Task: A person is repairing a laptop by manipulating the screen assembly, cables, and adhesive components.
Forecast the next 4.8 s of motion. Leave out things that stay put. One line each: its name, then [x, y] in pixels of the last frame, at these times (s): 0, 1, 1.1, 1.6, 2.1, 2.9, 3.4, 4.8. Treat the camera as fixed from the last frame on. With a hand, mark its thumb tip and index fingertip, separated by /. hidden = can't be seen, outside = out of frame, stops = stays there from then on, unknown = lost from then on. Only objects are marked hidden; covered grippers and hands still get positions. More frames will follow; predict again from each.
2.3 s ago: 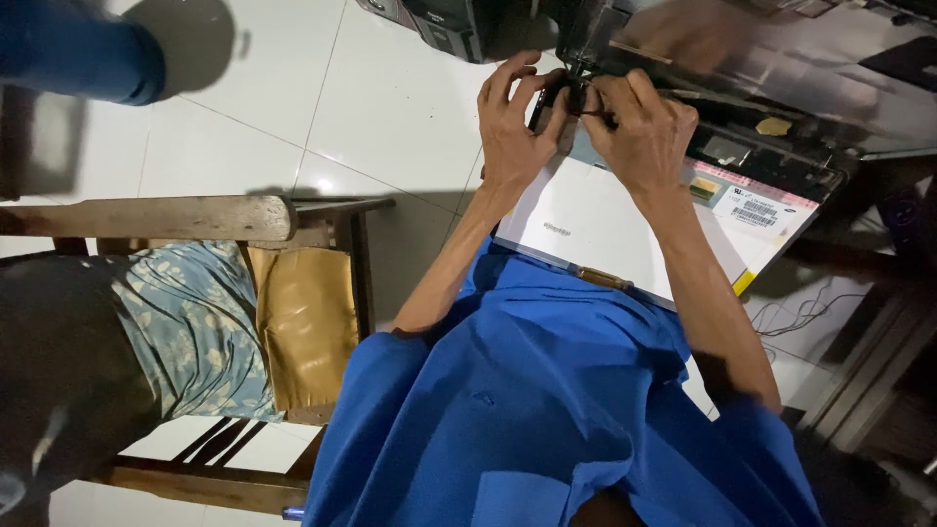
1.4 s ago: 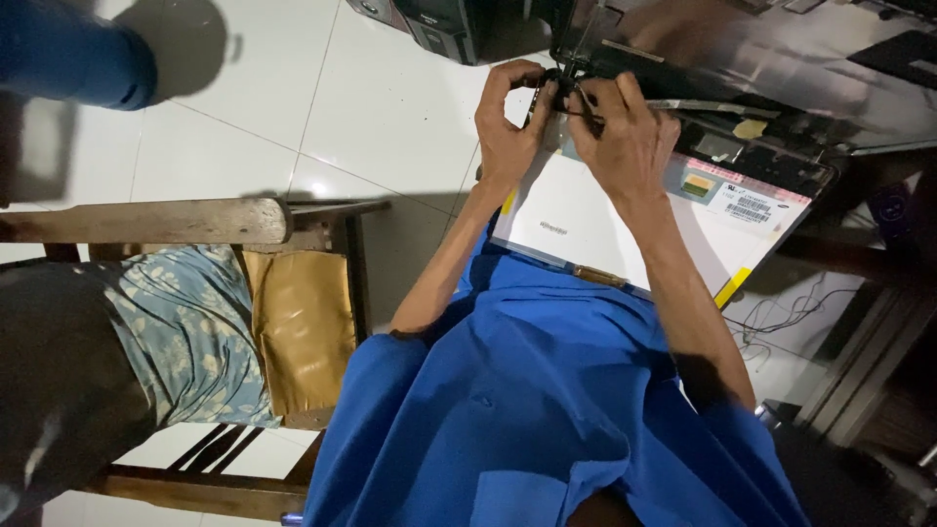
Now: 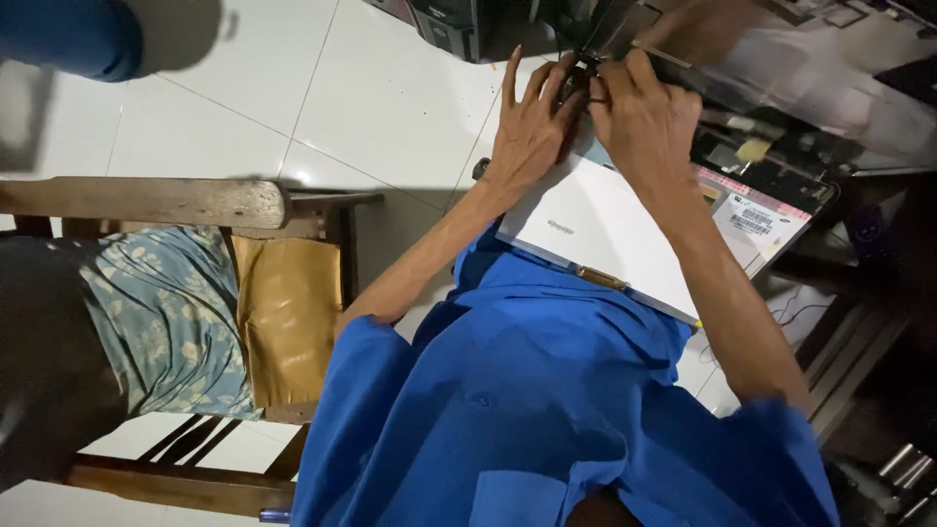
small red-handled screwdriver: [597, 101] [615, 120] [616, 119] [610, 116] [618, 127] [615, 126] [619, 125] [611, 133]
left hand: [572, 96]/[581, 80] [583, 77]/[570, 62] [585, 77]/[568, 61] [582, 78]/[584, 55] [570, 84]/[579, 56] [558, 83]/[575, 79] stops
right hand: [600, 73]/[607, 78] [616, 90]/[616, 85] [617, 87]/[615, 84] [607, 77]/[601, 78] [608, 85]/[616, 73] [612, 89]/[605, 91] [627, 101]/[613, 88] [637, 107]/[609, 101]

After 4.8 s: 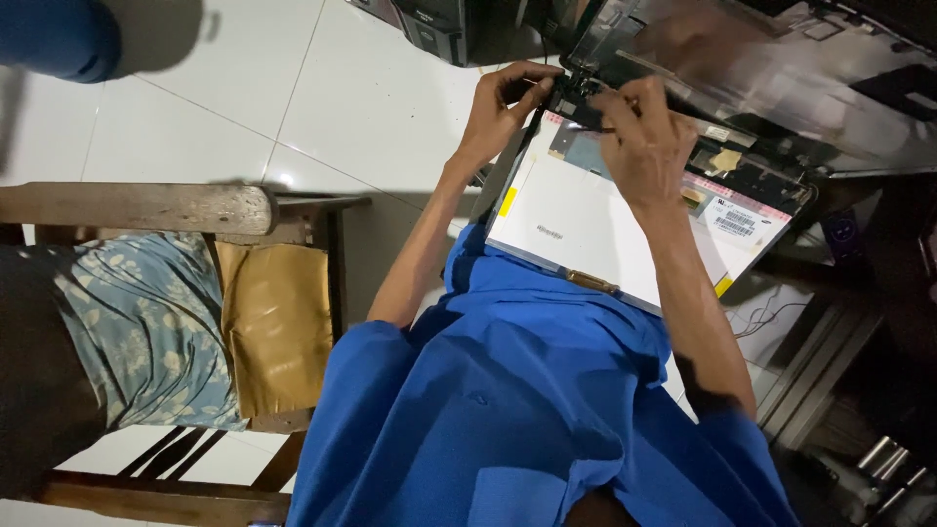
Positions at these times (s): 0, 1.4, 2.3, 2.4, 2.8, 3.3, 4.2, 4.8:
flat grey display cable: [706, 129] [687, 113] [679, 113] [681, 113] [677, 113] [672, 117] [675, 128] [679, 124]
small red-handled screwdriver: [600, 132] [589, 118] [573, 113] [573, 112] [572, 121] [580, 140] [717, 195] [720, 200]
left hand: [548, 84]/[561, 74] [558, 86]/[564, 85] [543, 87]/[552, 91] [545, 90]/[546, 92] [549, 88]/[548, 86] [549, 74]/[556, 82] [569, 84]/[575, 72] [585, 83]/[583, 67]
right hand: [626, 106]/[598, 100] [584, 94]/[582, 93] [573, 97]/[579, 98] [574, 92]/[575, 101] [580, 98]/[572, 98] [589, 95]/[569, 99] [701, 157]/[718, 142] [698, 175]/[741, 151]

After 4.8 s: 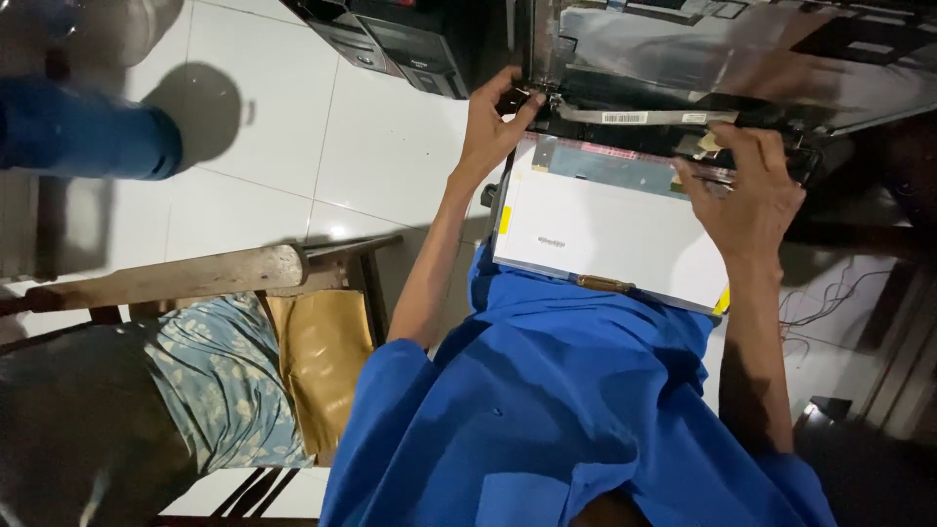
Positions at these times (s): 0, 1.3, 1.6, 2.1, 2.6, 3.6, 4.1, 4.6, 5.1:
flat grey display cable: [644, 117] [611, 108] [616, 91] [623, 115] [639, 98] [630, 141] [630, 141] [649, 129] [649, 129]
small red-handled screwdriver: [706, 181] [665, 132] [660, 121] [670, 131] [716, 134] [712, 172] [708, 178] hidden hidden
left hand: [543, 99]/[539, 85] [536, 98]/[537, 90] [542, 103]/[537, 80] [545, 98]/[539, 89] [545, 96]/[529, 74] [524, 101]/[531, 97] [527, 100]/[533, 99] [526, 111]/[540, 92] [529, 102]/[545, 88]
right hand: [679, 161]/[715, 130] [638, 134]/[643, 117] [638, 104]/[643, 95] [662, 137]/[666, 121] [698, 133]/[707, 119] [696, 149]/[703, 154] [690, 158]/[696, 154] [835, 158]/[843, 163] [804, 189]/[802, 203]

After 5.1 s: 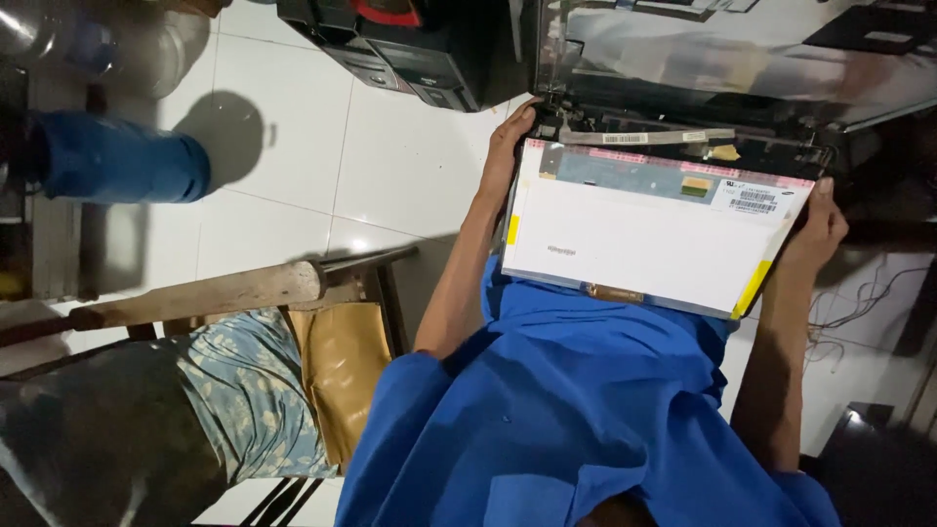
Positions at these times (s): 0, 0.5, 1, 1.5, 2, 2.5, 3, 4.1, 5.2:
opened laptop with white LCD panel: [656, 187] [671, 192] [677, 189] [680, 189] [663, 196] [642, 195] [645, 194] stops
flat grey display cable: [647, 138] [647, 138] [647, 138] [647, 138] [647, 138] [647, 138] [647, 138] [647, 138] [683, 130]
amber-handled screwdriver: [611, 293] [611, 293] [611, 293] [611, 293] [711, 217] [817, 138] [797, 150] [657, 309] [638, 299]
left hand: [532, 113]/[548, 98] [534, 112]/[539, 101] [538, 105]/[560, 102] [532, 112]/[538, 101] [527, 118]/[549, 106] [523, 127]/[536, 104] [523, 129]/[534, 107] [523, 126]/[530, 110] [664, 150]/[675, 129]
right hand: [821, 185]/[822, 200] [834, 178]/[790, 190] [827, 172]/[787, 189] [826, 173]/[787, 196] [826, 178]/[802, 197] [807, 158]/[828, 143] [792, 167]/[809, 151] [666, 330]/[665, 306] [725, 163]/[744, 138]

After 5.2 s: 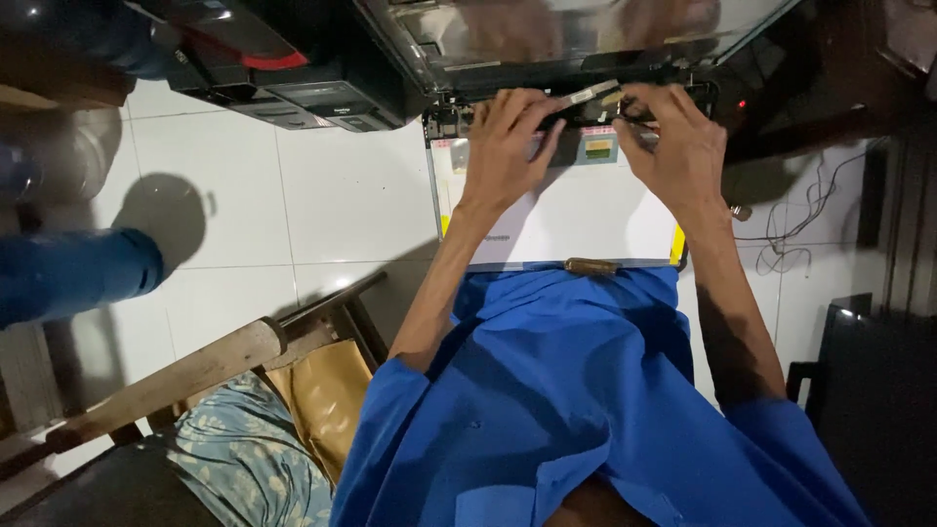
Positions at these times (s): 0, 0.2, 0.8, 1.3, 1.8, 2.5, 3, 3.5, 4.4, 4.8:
flat grey display cable: [571, 100] [586, 97] [547, 115] [546, 130] [545, 123] [545, 131] [546, 135] [537, 140] stops
small red-handled screwdriver: [641, 123] [633, 116] [660, 115] [661, 135] [652, 151] [645, 162] [645, 155] [617, 149] [639, 169] [644, 161]
yellowish piece of tape: [612, 101] [612, 101] [613, 124] [614, 142] [607, 146] [598, 157] [599, 159] [601, 160] stops
left hand: [558, 123]/[561, 101] [571, 125]/[579, 103] [602, 155]/[597, 144] [595, 150]/[602, 139] [593, 153]/[597, 140] [589, 167]/[594, 158] [586, 170]/[594, 164] [584, 167]/[596, 163] [592, 156]/[601, 169] [587, 160]/[590, 161]
right hand: [621, 119]/[628, 91] [623, 109]/[623, 86] [620, 111]/[621, 98] [622, 135]/[623, 133] [615, 144]/[625, 138] [611, 154]/[610, 159] [609, 153]/[618, 151] [606, 152]/[610, 149] [604, 163]/[612, 164] [612, 156]/[609, 165]

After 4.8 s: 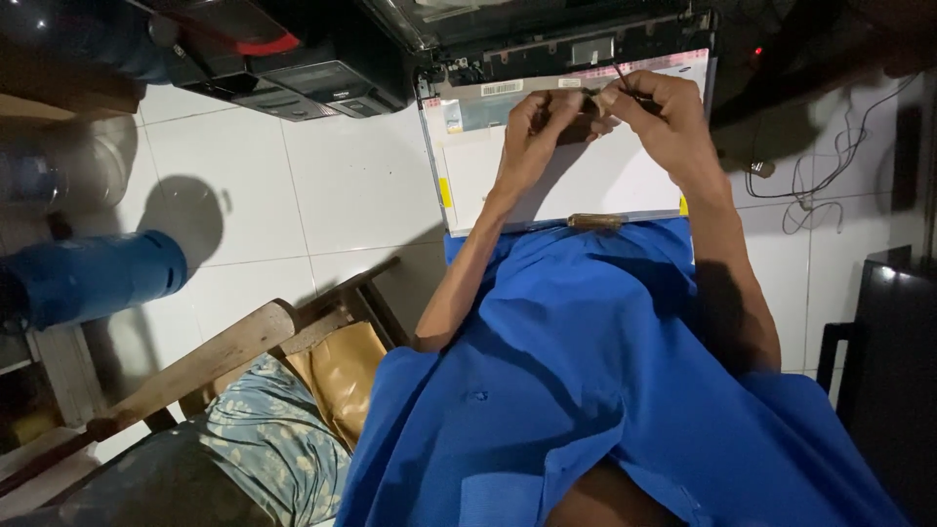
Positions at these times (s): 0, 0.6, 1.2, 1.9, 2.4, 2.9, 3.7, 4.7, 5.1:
flat grey display cable: [527, 85] [514, 76] [517, 86] [519, 92] [518, 79] [516, 78] [520, 74] [505, 68] [506, 85]
small red-handled screwdriver: [638, 97] [633, 89] [617, 72] [630, 101] [609, 101] [591, 93] [593, 91] [654, 54] [722, 77]
yellowish piece of tape: [600, 100] [594, 89] [594, 91] [587, 99] [578, 112] [572, 110] hidden hidden hidden
left hand: [578, 100]/[583, 103] [572, 102]/[581, 89] [576, 106]/[579, 93] [576, 114]/[574, 100] [566, 122]/[567, 97] [569, 127]/[577, 99] [568, 126]/[566, 132] [549, 116]/[553, 93] [564, 121]/[565, 106]
right hand: [604, 94]/[602, 105] [602, 92]/[606, 106] [608, 86]/[607, 105] [595, 95]/[603, 101] [591, 100]/[595, 101] [588, 97]/[597, 88] [577, 107]/[584, 89] [608, 57]/[627, 54] [681, 74]/[686, 59]

